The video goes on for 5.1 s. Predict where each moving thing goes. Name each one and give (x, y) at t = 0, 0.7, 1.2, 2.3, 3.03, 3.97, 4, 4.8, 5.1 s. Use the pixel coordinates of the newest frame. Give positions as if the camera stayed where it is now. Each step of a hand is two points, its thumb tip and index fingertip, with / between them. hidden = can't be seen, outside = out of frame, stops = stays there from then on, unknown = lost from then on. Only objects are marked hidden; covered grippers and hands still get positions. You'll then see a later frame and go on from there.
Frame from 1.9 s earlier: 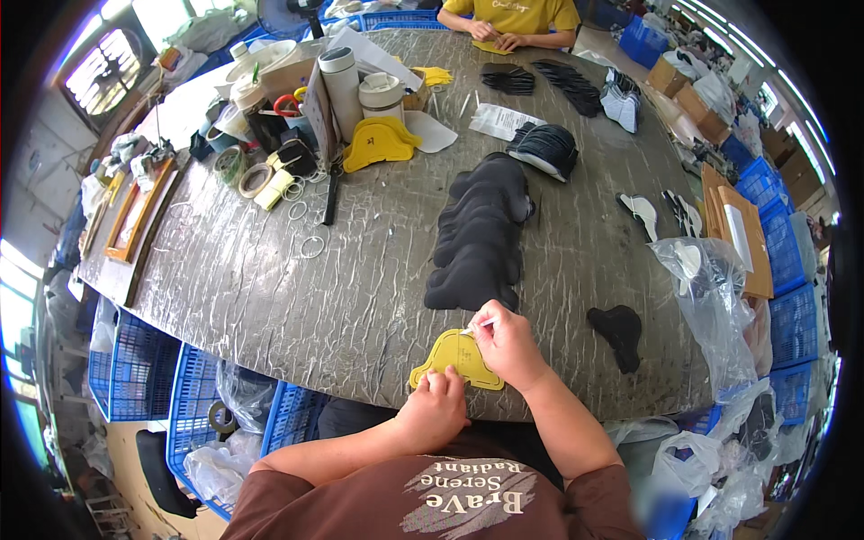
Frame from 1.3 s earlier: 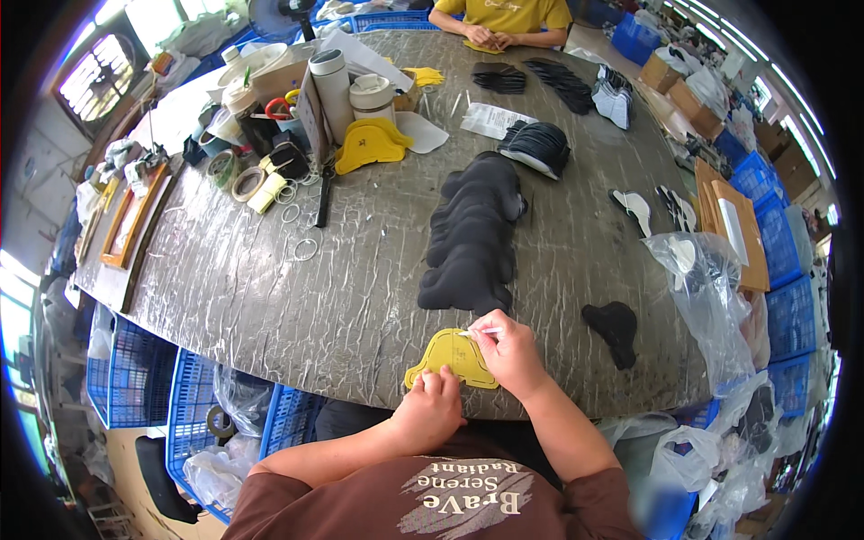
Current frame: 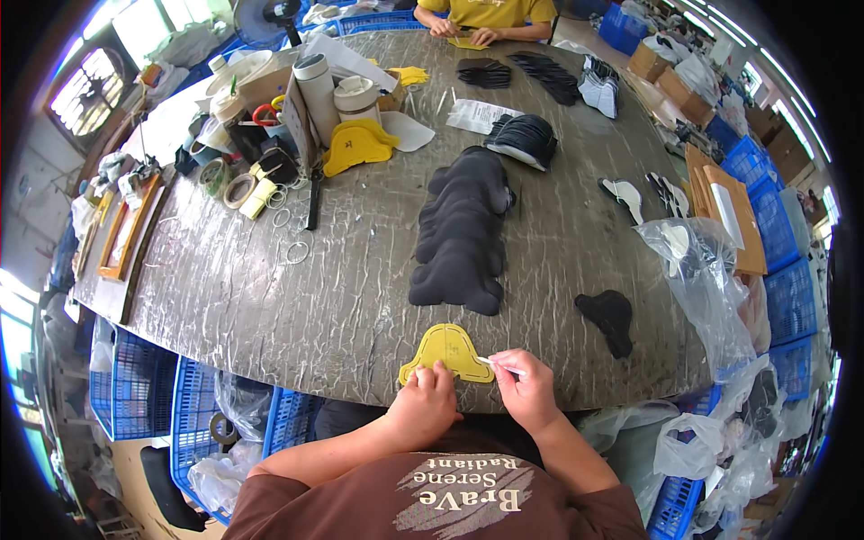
yellow shoe pattern template: (447, 352) (447, 352) (450, 355) (445, 356) (448, 356) (454, 355) (454, 355) (398, 295) (399, 299)
white marking pen: (499, 364) (511, 389) (507, 382) (457, 369) (477, 366) (508, 371) (508, 370) (474, 327) (630, 306)
black fabric heel piece: hidden hidden hidden hidden hidden hidden hidden (450, 357) (600, 320)
left hand: (452, 419)/(440, 379) (452, 419)/(441, 378) (433, 356)/(435, 344) (438, 364)/(443, 350) (436, 364)/(439, 349) (433, 357)/(439, 332) (433, 354)/(439, 329) (377, 285)/(377, 277) (375, 288)/(379, 278)
right hand: (494, 366)/(501, 366) (503, 384)/(512, 385) (495, 381)/(502, 383) (450, 370)/(457, 369) (464, 367)/(474, 365) (499, 370)/(506, 371) (500, 368)/(506, 369) (475, 348)/(476, 326) (615, 322)/(620, 301)

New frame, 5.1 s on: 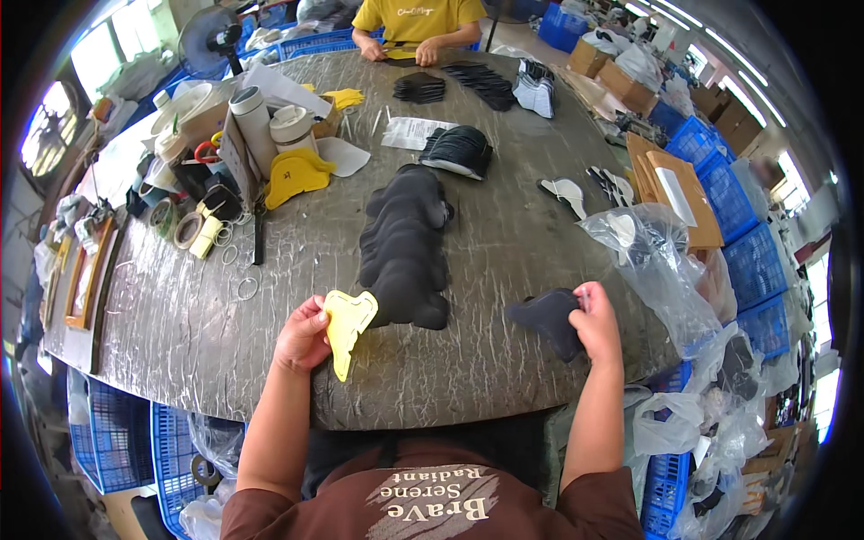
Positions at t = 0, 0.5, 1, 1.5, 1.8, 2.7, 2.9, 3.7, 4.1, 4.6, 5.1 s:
yellow shoe pattern template: (347, 324) (333, 325) (342, 326) (397, 364) (404, 362) (411, 363) (410, 364) (410, 363) (407, 362) (392, 365) (388, 369)
white marking pen: (579, 298) (505, 315) (423, 330) (452, 373) hidden hidden hidden hidden hidden (407, 357) (399, 357)
black fabric heel piece: (405, 304) (394, 303) (397, 310) (416, 353) (419, 346) hidden hidden hidden hidden hidden hidden
left hand: (322, 317)/(325, 306) (317, 317)/(318, 306) (321, 316)/(321, 307) (384, 346)/(379, 334) (382, 382)/(373, 354) (389, 396)/(389, 379) (389, 396)/(388, 379) (388, 397)/(387, 378) (419, 412)/(418, 381) (440, 431)/(417, 388) (441, 431)/(419, 387)
right hand: (566, 316)/(569, 295) (411, 357)/(414, 319) (423, 341)/(427, 318) (437, 391)/(443, 358) (436, 395)/(442, 368) (441, 392)/(445, 371) (442, 392)/(444, 372) (442, 392)/(444, 372) (443, 390)/(444, 372) (393, 362)/(399, 359) (390, 364)/(395, 361)

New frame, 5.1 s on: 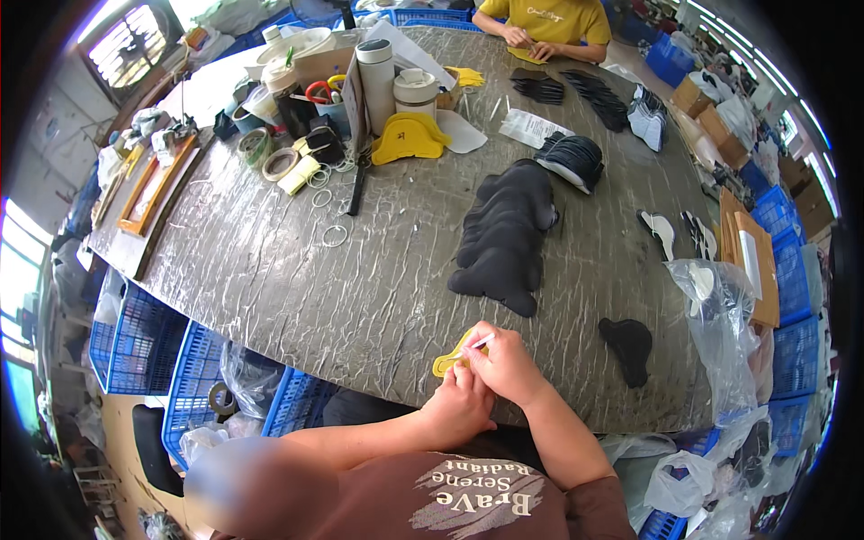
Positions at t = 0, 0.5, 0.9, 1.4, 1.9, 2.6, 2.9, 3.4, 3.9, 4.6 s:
yellow shoe pattern template: (455, 354) (471, 355) (476, 354) (478, 353) (479, 352) (478, 353) (477, 353) (480, 350) (474, 355) (471, 356)
white marking pen: (474, 346) (485, 328) (496, 315) (511, 314) (518, 321) (531, 371) (538, 386) (533, 401) (478, 378) (483, 370)
left hand: (485, 428)/(480, 379) (487, 428)/(490, 373) (487, 427)/(489, 376) (487, 426)/(489, 376) (486, 426)/(489, 375) (484, 426)/(487, 375) (483, 426)/(486, 375) (480, 406)/(475, 375) (476, 357)/(477, 347) (479, 359)/(477, 347)
right hand: (464, 350)/(469, 348) (474, 331)/(478, 333) (483, 320)/(489, 320) (501, 315)/(505, 318) (506, 320)/(511, 324) (519, 367)/(524, 367) (528, 380)/(533, 384) (521, 396)/(528, 396) (465, 380)/(473, 377) (470, 373)/(475, 372)

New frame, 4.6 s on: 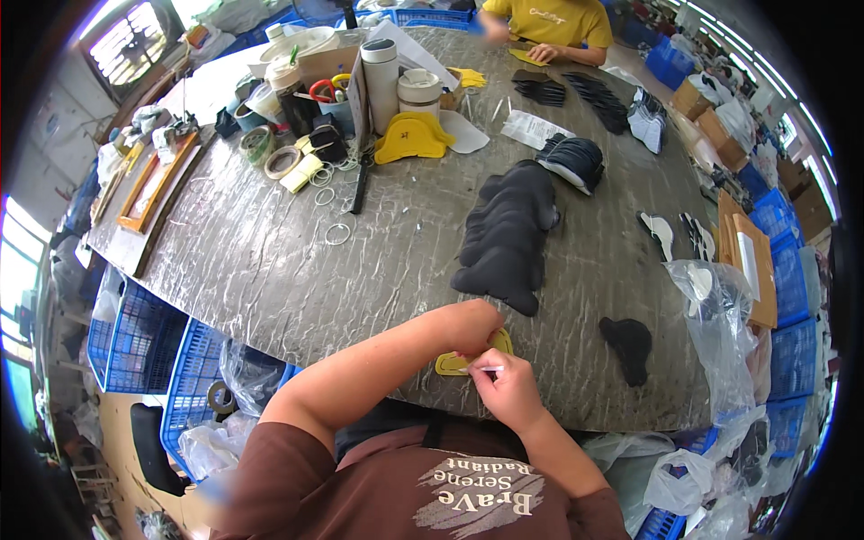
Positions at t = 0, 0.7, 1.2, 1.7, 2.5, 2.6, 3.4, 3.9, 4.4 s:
yellow shoe pattern template: (473, 355) (477, 356) (479, 356) (483, 356) (458, 284) (446, 274) (425, 281) (424, 280) (432, 281)
white marking pen: (485, 369) (511, 368) (518, 372) (530, 380) (508, 324) (492, 314) (566, 295) (493, 297) (500, 281)
black fabric heel piece: hidden hidden hidden hidden (478, 353) (477, 351) (625, 342) stops
black fabric heel piece: (497, 282) (497, 282) (497, 282) (497, 282) (497, 282) (497, 282) (497, 282) (477, 291) (482, 283)
left hand: (480, 357)/(478, 346) (478, 354)/(475, 346) (478, 355)/(487, 326) (476, 353)/(487, 324) (441, 273)/(439, 265) (431, 264)/(431, 257) (414, 267)/(415, 256) (413, 267)/(414, 255) (418, 270)/(420, 259)
right hand: (471, 371)/(477, 370) (494, 368)/(502, 367) (503, 373)/(511, 373) (516, 379)/(522, 380) (505, 337)/(505, 319) (494, 339)/(497, 320) (560, 308)/(575, 288) (484, 319)/(502, 303) (492, 306)/(508, 289)

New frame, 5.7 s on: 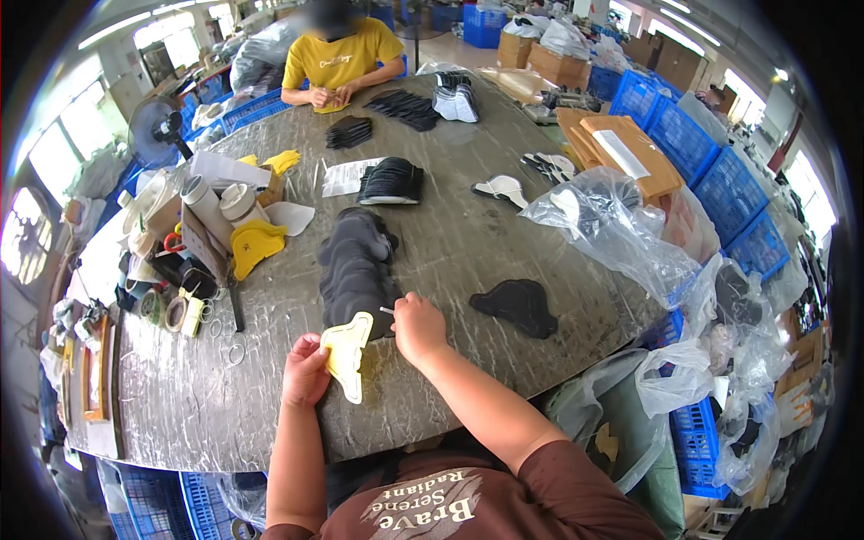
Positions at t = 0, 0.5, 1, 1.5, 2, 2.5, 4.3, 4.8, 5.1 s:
yellow shoe pattern template: (347, 351) (331, 340) (315, 344) (316, 347) (379, 393) (392, 392) (386, 391) (388, 390) (376, 396)
white marking pen: (387, 310) (392, 317) (405, 343) (406, 341) (437, 376) (420, 388) hidden (419, 378) (380, 383)
black fabric heel piece: (365, 315) (366, 320) (360, 328) (366, 353) (388, 412) (393, 411) hidden hidden hidden
left hand: (323, 350)/(318, 342) (313, 346)/(309, 338) (297, 343)/(294, 336) (297, 342)/(293, 336) (363, 373)/(362, 363) (377, 431)/(368, 411) (376, 433)/(374, 414) (434, 448)/(406, 405) (435, 446)/(406, 409)
right hand: (398, 319)/(399, 317) (397, 324)/(401, 322) (404, 344)/(410, 342) (398, 361)/(409, 355) (426, 412)/(427, 375) (420, 412)/(420, 384) unknown

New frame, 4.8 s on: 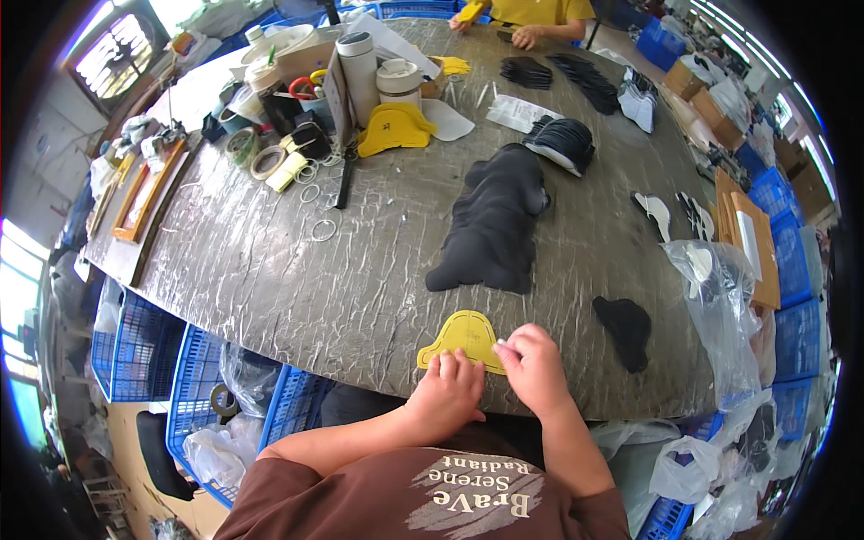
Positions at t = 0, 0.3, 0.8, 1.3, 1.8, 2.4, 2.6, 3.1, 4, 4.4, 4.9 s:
yellow shoe pattern template: (463, 340) (447, 339) (444, 342) (453, 343) (463, 341) (464, 336) (464, 336) (464, 335) (463, 340) (477, 345) (471, 345)
white marking pen: (506, 346) (471, 334) (459, 334) (464, 321) (478, 303) (488, 300) (487, 302) (506, 318) (527, 383) (521, 383) (447, 364)
left hand: (475, 418)/(474, 364) (476, 415)/(471, 367) (478, 417)/(471, 372) (478, 415)/(476, 362) (479, 414)/(477, 362) (476, 410)/(472, 358) (475, 409)/(472, 358) (476, 412)/(473, 361) (472, 415)/(470, 365) (457, 366)/(460, 349) (461, 348)/(464, 336)
right hand: (495, 353)/(501, 347) (464, 331)/(468, 331) (450, 338)/(454, 336) (455, 326)/(463, 323) (467, 304)/(474, 304) (483, 296)/(488, 299) (483, 295)/(489, 298) (498, 317)/(504, 318) (517, 380)/(524, 381) (512, 379)/(520, 380) (438, 366)/(446, 364)

